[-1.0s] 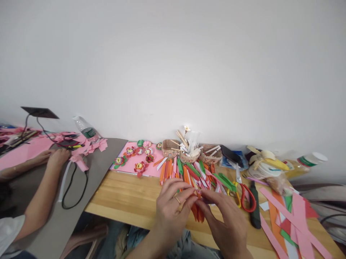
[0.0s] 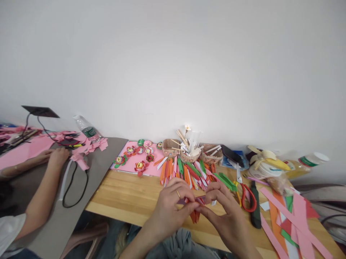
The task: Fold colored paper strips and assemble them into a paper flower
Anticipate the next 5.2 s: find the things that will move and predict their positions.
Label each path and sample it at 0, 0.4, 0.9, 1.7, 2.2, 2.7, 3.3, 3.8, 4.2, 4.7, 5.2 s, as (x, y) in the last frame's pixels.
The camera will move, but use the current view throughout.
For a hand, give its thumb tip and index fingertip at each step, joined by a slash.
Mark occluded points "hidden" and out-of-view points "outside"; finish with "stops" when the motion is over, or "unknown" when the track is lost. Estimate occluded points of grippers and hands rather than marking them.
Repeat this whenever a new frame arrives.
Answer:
orange and purple paper flower: (195, 208) (196, 214) (192, 208) (196, 208) (196, 209) (197, 209) (199, 198) (197, 191) (195, 193) (196, 194) (190, 195)
left hand: (198, 201)/(196, 206) (197, 198)/(194, 196) (197, 192)/(197, 192) (196, 192)/(192, 192) (198, 198)/(190, 194) (198, 197)/(196, 197) (194, 191)/(195, 191) (191, 186)/(192, 188) (189, 185)/(189, 189) (188, 180)/(188, 182) (187, 175)/(183, 181)
right hand: (198, 200)/(205, 207) (197, 199)/(203, 203) (196, 194)/(197, 196) (198, 199)/(198, 197) (198, 198)/(198, 200) (201, 197)/(200, 201) (204, 192)/(201, 191) (199, 191)/(199, 200) (200, 193)/(204, 205) (205, 190)/(198, 183) (189, 204)/(190, 190)

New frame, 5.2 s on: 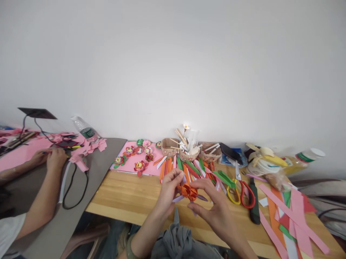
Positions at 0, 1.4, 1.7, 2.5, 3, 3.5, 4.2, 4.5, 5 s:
orange and purple paper flower: (189, 193) (189, 202) (197, 192) (195, 197) (196, 202) (196, 200) (198, 197) (195, 196) (196, 200)
left hand: (185, 173)/(182, 179) (194, 180)/(192, 181) (186, 173)/(186, 173) (189, 182)/(187, 173) (193, 191)/(188, 186) (194, 194)/(192, 192) (196, 184)/(189, 181) (195, 181)/(189, 182) (197, 192)/(195, 191)
right hand: (188, 201)/(189, 187) (183, 207)/(183, 200) (193, 191)/(191, 186) (217, 193)/(212, 183) (199, 194)/(194, 186) (200, 197)/(197, 193) (196, 184)/(200, 192) (196, 181)/(200, 189) (201, 193)/(203, 199)

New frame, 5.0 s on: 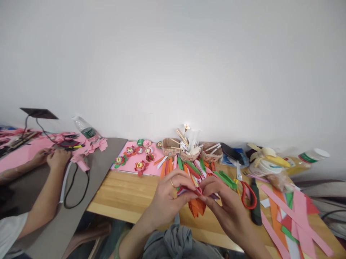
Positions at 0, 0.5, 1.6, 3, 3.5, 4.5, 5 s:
orange and purple paper flower: (197, 201) (198, 203) (192, 203) (192, 197) (192, 193) (188, 188) (184, 188)
left hand: (198, 194)/(196, 192) (195, 194)/(191, 194) (195, 190)/(193, 190) (185, 171)/(190, 167) (191, 176)/(191, 179) (185, 168)/(184, 174) (184, 166)/(182, 174)
right hand: (202, 195)/(204, 201) (200, 191)/(202, 201) (199, 191)/(195, 193) (202, 189)/(196, 190) (201, 188)/(196, 182) (198, 204)/(188, 200) (205, 188)/(200, 181)

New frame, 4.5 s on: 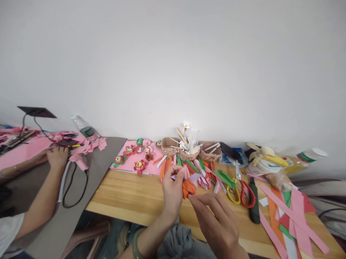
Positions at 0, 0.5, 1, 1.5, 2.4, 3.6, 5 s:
orange and purple paper flower: (187, 187) (183, 187) (181, 187) (185, 187) (188, 182) (192, 183) (197, 193)
right hand: (198, 203)/(188, 198) (205, 187)/(199, 180) (182, 197)/(177, 187) (178, 198)/(181, 175) (193, 183)/(189, 183) (195, 186)/(195, 177) (200, 196)/(198, 193)

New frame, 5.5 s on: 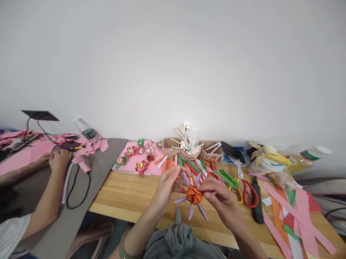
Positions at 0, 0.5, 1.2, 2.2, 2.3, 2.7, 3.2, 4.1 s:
orange and purple paper flower: (194, 195) (193, 197) (193, 193) (198, 210) (198, 209) (196, 203) (198, 201) (195, 188)
left hand: (182, 168)/(189, 172) (198, 186)/(196, 179) (194, 188)/(194, 185) (199, 196)/(193, 192) (198, 195)/(194, 192) (194, 190)/(195, 193) (189, 190)/(192, 193) (193, 182)/(195, 185)
right hand: (203, 192)/(198, 192) (200, 187)/(197, 182) (202, 192)/(195, 184) (200, 191)/(198, 198) (200, 192)/(197, 197) (202, 193)/(197, 191) (205, 191)/(199, 192) (199, 185)/(201, 199)

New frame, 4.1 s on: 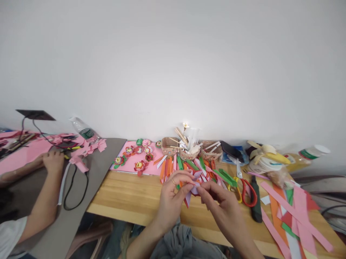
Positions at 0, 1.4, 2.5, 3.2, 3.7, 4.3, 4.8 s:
orange and purple paper flower: (194, 189) (190, 188) (200, 188) (196, 193) (195, 215) stops
left hand: (192, 183)/(194, 185) (182, 178)/(184, 183) (192, 187)/(198, 184) (199, 197)/(195, 198) (198, 200)/(195, 197) (196, 196)/(198, 197) (193, 194)/(198, 196)
right hand: (198, 186)/(200, 200) (206, 189)/(215, 205) (205, 187)/(199, 183) (202, 192)/(204, 198) (199, 201)/(203, 208) (203, 200)/(198, 202) (204, 198)/(198, 197)

